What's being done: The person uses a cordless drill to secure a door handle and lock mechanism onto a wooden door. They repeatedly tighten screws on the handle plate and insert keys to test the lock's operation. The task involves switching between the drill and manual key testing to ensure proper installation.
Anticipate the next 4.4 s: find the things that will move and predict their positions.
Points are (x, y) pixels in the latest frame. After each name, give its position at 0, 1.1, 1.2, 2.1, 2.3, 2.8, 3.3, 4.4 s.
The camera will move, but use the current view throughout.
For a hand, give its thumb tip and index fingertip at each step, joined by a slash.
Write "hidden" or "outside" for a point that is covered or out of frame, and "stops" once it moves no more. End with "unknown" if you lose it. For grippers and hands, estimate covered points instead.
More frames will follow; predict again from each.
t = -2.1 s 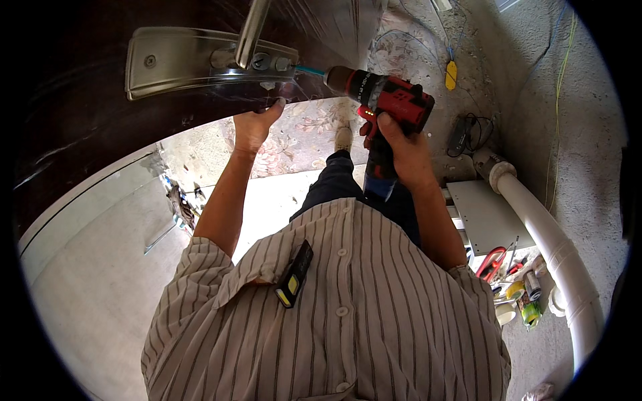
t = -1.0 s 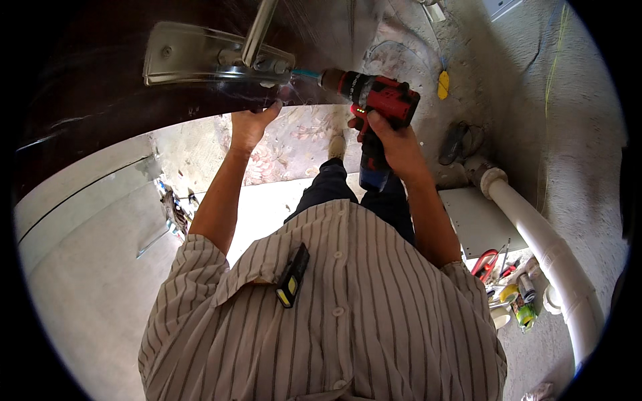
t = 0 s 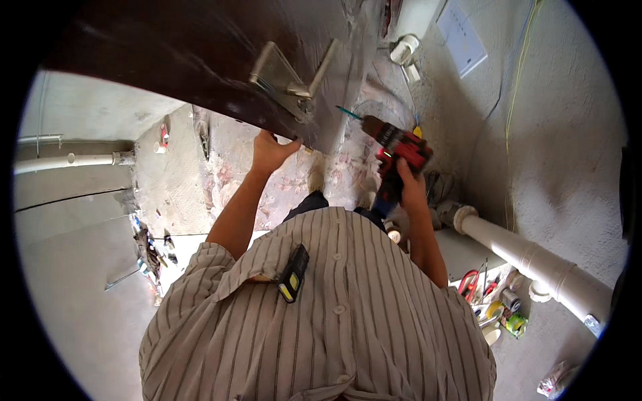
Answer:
red and black cordless drill: (402, 149) (417, 144) (416, 145) (410, 144) (413, 140) (420, 117) (418, 129) (400, 150)
dark wooden door with lever handle: (231, 55) (258, 44) (259, 47) (255, 56) (261, 53) (262, 52) (263, 54) (188, 70)
left hand: (299, 141)/(288, 128) (265, 118)/(240, 91) (261, 117)/(237, 94) (251, 112)/(232, 86) (248, 112)/(232, 92) (252, 111)/(233, 90) (252, 111)/(233, 90) (232, 130)/(210, 102)
right hand: (401, 157)/(393, 151) (416, 164)/(397, 135) (406, 172)/(391, 143) (385, 180)/(384, 155) (387, 175)/(394, 142) (419, 137)/(393, 120) (403, 151)/(390, 143) (380, 178)/(369, 164)

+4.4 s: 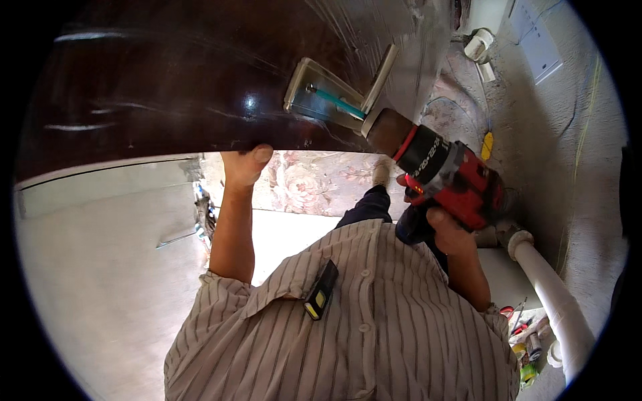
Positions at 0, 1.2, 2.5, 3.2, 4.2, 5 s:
red and black cordless drill: (449, 180) (446, 213) (464, 198) (487, 171) (442, 171) (415, 149)
dark wooden door with lever handle: (221, 80) (218, 93) (222, 89) (315, 46) (429, 54) (450, 40)
left hand: (267, 144)/(250, 109) (241, 176)/(238, 126) (266, 168)/(258, 134) (244, 103)/(273, 95) (322, 39)/(329, 58) (332, 36)/(336, 51)
right hand: (421, 210)/(414, 190) (424, 227)/(430, 191) (445, 228)/(448, 158) (502, 168)/(480, 150) (447, 145)/(448, 146) (413, 54)/(415, 59)

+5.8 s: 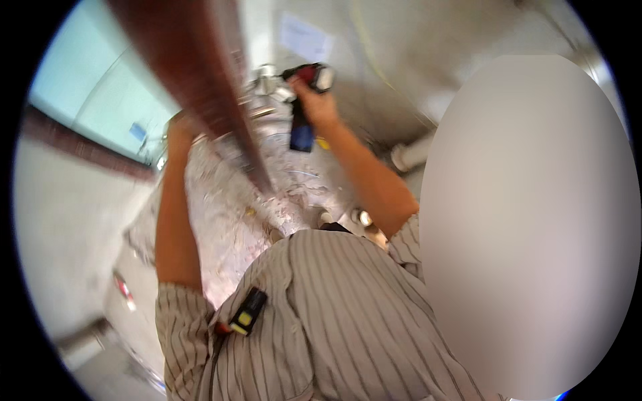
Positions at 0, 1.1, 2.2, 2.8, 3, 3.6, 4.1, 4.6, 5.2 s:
red and black cordless drill: (306, 92) (473, 211) stops
dark wooden door with lever handle: (196, 65) (245, 127) (245, 127) (245, 127) (245, 127) (245, 127) (258, 99) (286, 79) (298, 79)
bunch of keys with blue tag: hidden (464, 200) (463, 195) (464, 197) (475, 200) (287, 250) (206, 281) (197, 298) (170, 243)
left hand: (196, 122)/(195, 118) (264, 273)/(262, 280) (282, 285)/(279, 293) (290, 302)/(286, 306) (290, 285)/(285, 288) (290, 258)/(287, 239) (193, 265)/(202, 266) (182, 291)/(188, 292) (160, 236)/(169, 240)
right hand: (294, 81)/(297, 82) (483, 209)/(473, 207) (459, 202)/(459, 207) (466, 205)/(466, 207) (480, 204)/(480, 204) (300, 247)/(294, 241) (287, 127)/(282, 135) (303, 129)/(299, 122) (315, 130)/(307, 129)

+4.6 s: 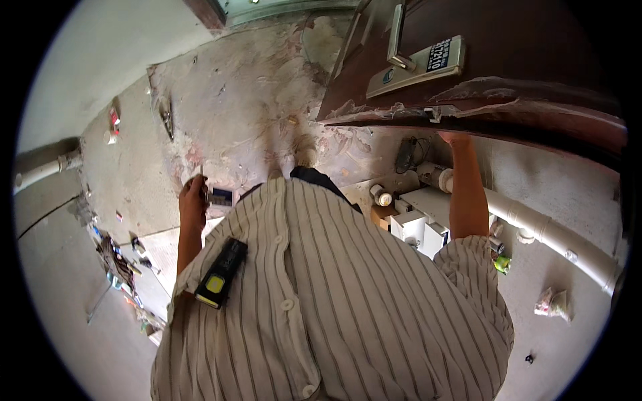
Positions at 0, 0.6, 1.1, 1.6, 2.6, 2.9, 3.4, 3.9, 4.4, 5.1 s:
dark wooden door with lever handle: (461, 70) (460, 73) (462, 125) (431, 84) (428, 50) (438, 56) (435, 59) (419, 55) (423, 49) (422, 45)
bunch of keys with blue tag: (215, 194) (237, 125) (329, 64) (368, 73) (385, 77) (386, 78) (387, 76) (345, 82) (365, 64) (350, 86)
left hand: (200, 176)/(205, 180) (227, 108)/(234, 118) (331, 67)/(327, 72) (371, 78)/(368, 88) (385, 82)/(377, 84) (385, 81)/(380, 83) (390, 83)/(382, 85) (375, 69)/(369, 82) (373, 77)/(367, 76) (377, 71)/(371, 76)
right hand: (433, 114)/(433, 106) (432, 119)/(430, 114) (451, 142)/(443, 147) (391, 193)/(373, 191) (546, 164)/(542, 176) (537, 123)/(538, 174) (531, 104)/(541, 162) (524, 94)/(539, 144) (520, 81)/(545, 146) (524, 82)/(544, 144)

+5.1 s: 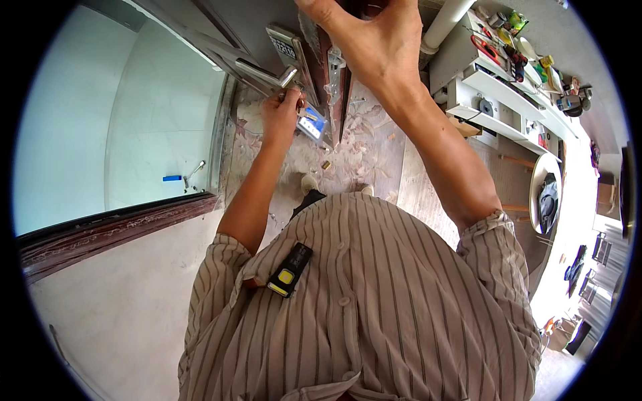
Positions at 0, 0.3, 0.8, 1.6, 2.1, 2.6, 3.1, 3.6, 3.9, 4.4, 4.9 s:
dark wooden door with lever handle: (281, 45) (283, 47) (286, 55) (290, 64) (293, 65) (293, 65) (293, 65) (253, 35) (251, 26) (245, 20) (245, 20)
bunch of keys with blue tag: (306, 115) (310, 116) (304, 112) (288, 132) (298, 147) (296, 129) (289, 116) (296, 111) (294, 109) (293, 113) (294, 105)
left hand: (299, 89)/(302, 95) (297, 89)/(302, 92) (283, 88)/(307, 93) (277, 110)/(289, 114) (278, 129)/(295, 124) (279, 123)/(285, 126) (291, 106)/(294, 121) (296, 94)/(298, 105) (295, 93)/(296, 102) (291, 91)/(294, 103) (298, 87)/(302, 99)
right hand: outside outside outside (345, 6)/outside (317, 151)/(318, 142) (324, 115)/(319, 121) (310, 99)/(308, 106) (328, 95)/(364, 81) (329, 85)/(369, 69) (325, 92)/(365, 73) (326, 94)/(365, 74)

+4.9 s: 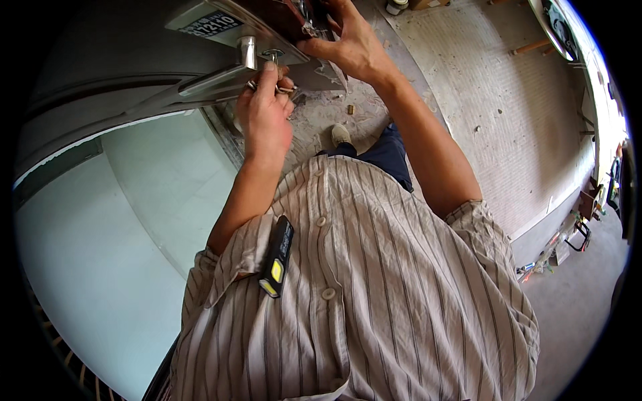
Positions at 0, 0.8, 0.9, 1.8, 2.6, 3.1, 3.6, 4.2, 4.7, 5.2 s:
dark wooden door with lever handle: (160, 60) (156, 60) (157, 55) (154, 57) (154, 46) (143, 129) (166, 143) (214, 132) (216, 124) (185, 197)
bunch of keys with blue tag: (281, 85) (272, 90) (263, 86) (269, 82) (288, 91) hidden hidden hidden hidden hidden
left hand: (268, 65)/(283, 72) (286, 76)/(272, 79) (279, 74)/(276, 78) (281, 75)/(283, 86) (266, 80)/(281, 83) (269, 149)/(258, 137) (270, 148)/(255, 153) (284, 215)/(271, 206) (269, 218)/(266, 218) (296, 199)/(287, 203)
right hand: (305, 47)/outside (307, 59)/(322, 7) (305, 59)/(321, 7) (305, 61)/(322, 8) (309, 57)/(322, 11) (352, 79)/(312, 42) (402, 6)/(398, 9) unknown

